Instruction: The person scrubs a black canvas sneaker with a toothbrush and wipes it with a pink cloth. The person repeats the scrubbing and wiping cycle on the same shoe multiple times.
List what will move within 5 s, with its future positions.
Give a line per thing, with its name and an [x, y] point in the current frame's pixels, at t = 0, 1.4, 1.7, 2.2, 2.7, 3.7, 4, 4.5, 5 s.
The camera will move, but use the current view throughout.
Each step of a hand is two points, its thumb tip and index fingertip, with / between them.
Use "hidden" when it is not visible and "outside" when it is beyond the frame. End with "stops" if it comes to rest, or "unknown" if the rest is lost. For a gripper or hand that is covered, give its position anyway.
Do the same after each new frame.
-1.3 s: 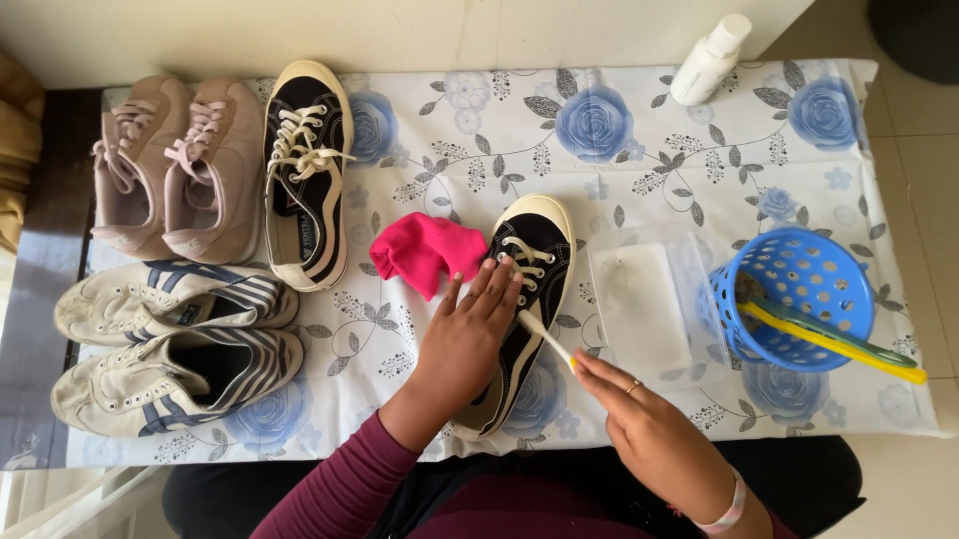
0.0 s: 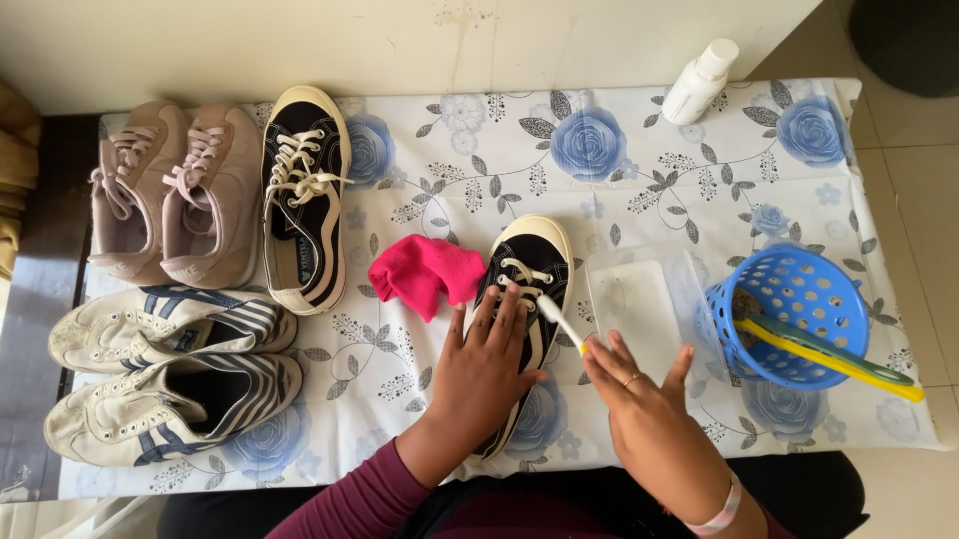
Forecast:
white and yellow toothbrush: [575, 338] [576, 349] [577, 346] [644, 334] [636, 319] hidden hidden [658, 356] [658, 356]
pink cloth: [426, 273] [426, 273] [426, 273] [426, 273] [426, 273] [474, 305] [537, 342] stops
black canvas sneaker: [517, 329] [518, 330] [520, 330] [510, 327] [510, 327] [510, 327] [510, 327] [513, 312] [510, 311]
left hand: [544, 375]/[521, 303] [545, 377]/[521, 303] [551, 380]/[527, 301] [641, 435]/[621, 341] [599, 377]/[575, 313] [472, 310]/[469, 299] [509, 345]/[502, 325] [525, 368]/[532, 319] [536, 373]/[522, 328]
right hand: [620, 404]/[586, 354] [627, 424]/[586, 369] [625, 416]/[588, 362] [671, 388]/[654, 343] [601, 367]/[593, 320] [511, 322]/[503, 317] [592, 308]/[588, 303] [540, 322]/[552, 284] [554, 336]/[551, 300]

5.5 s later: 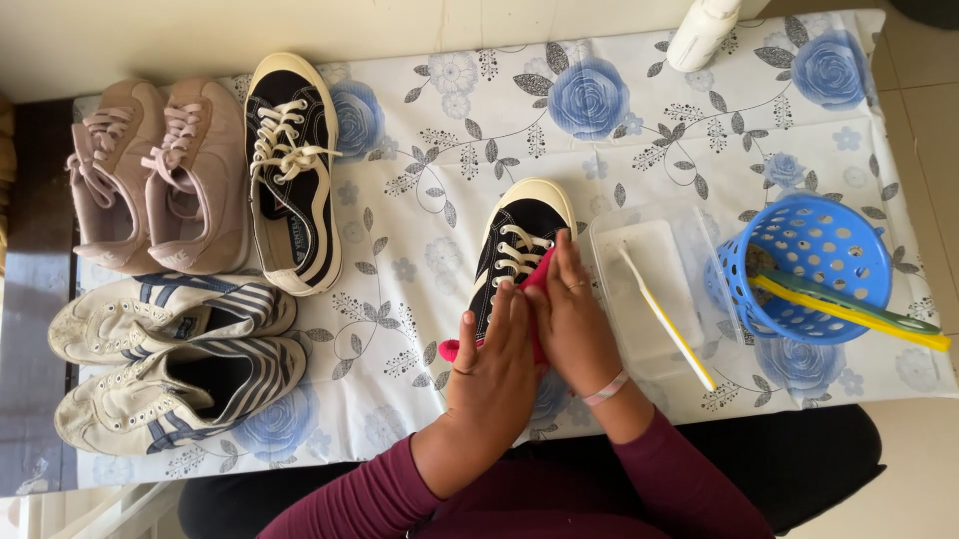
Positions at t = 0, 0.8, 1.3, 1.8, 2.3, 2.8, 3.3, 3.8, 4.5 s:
pink cloth: [532, 307] [524, 301] [534, 322] [529, 312] [524, 317] [528, 317] [529, 321] [529, 351] [501, 282]
black canvas sneaker: [509, 280] [511, 283] [516, 288] [514, 289] [513, 291] [513, 291] [515, 290] [510, 309] [507, 310]
left hand: [541, 357]/[529, 295] [520, 364]/[520, 316] [519, 344]/[521, 327] [546, 377]/[519, 314] [526, 381]/[511, 320] [520, 353]/[518, 316] [492, 347]/[506, 366] [515, 348]/[507, 368] [503, 328]/[479, 284]
right hand: [533, 290]/[549, 250] [526, 305]/[535, 264] [538, 334]/[519, 309] [530, 320]/[528, 280] [523, 311]/[534, 269] [533, 330]/[522, 294] [538, 329]/[528, 300] [540, 342]/[530, 343] [500, 278]/[486, 255]

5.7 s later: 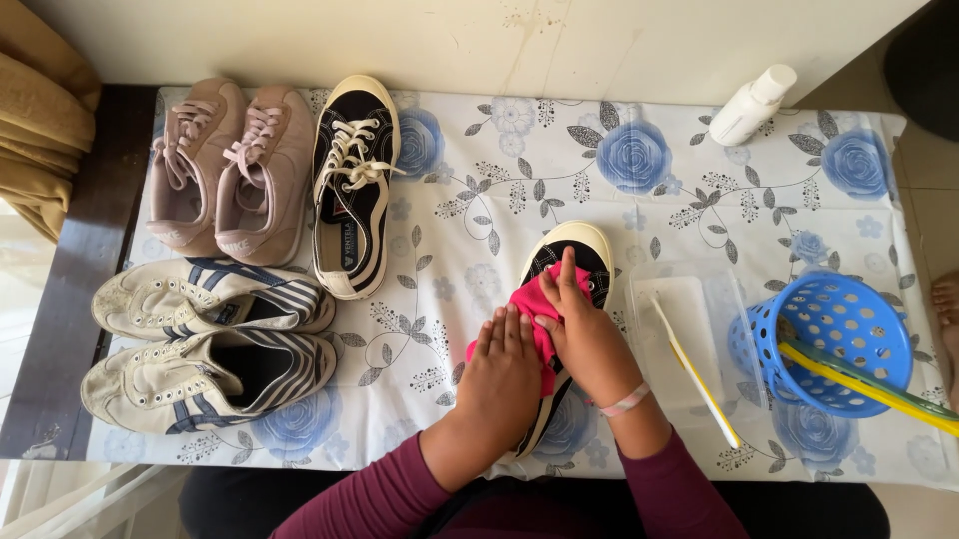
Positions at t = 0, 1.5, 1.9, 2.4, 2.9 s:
pink cloth: [535, 317] [542, 334] [550, 404] [541, 403] [541, 400]
left hand: [529, 360]/[523, 318] [518, 364]/[520, 343] [506, 407]/[510, 414] [543, 461]/[534, 410] [533, 437]/[544, 415]
right hand: [543, 318]/[568, 250] [559, 309]/[550, 302] [595, 382]/[581, 372] [570, 379]/[567, 375] [580, 378]/[562, 366]

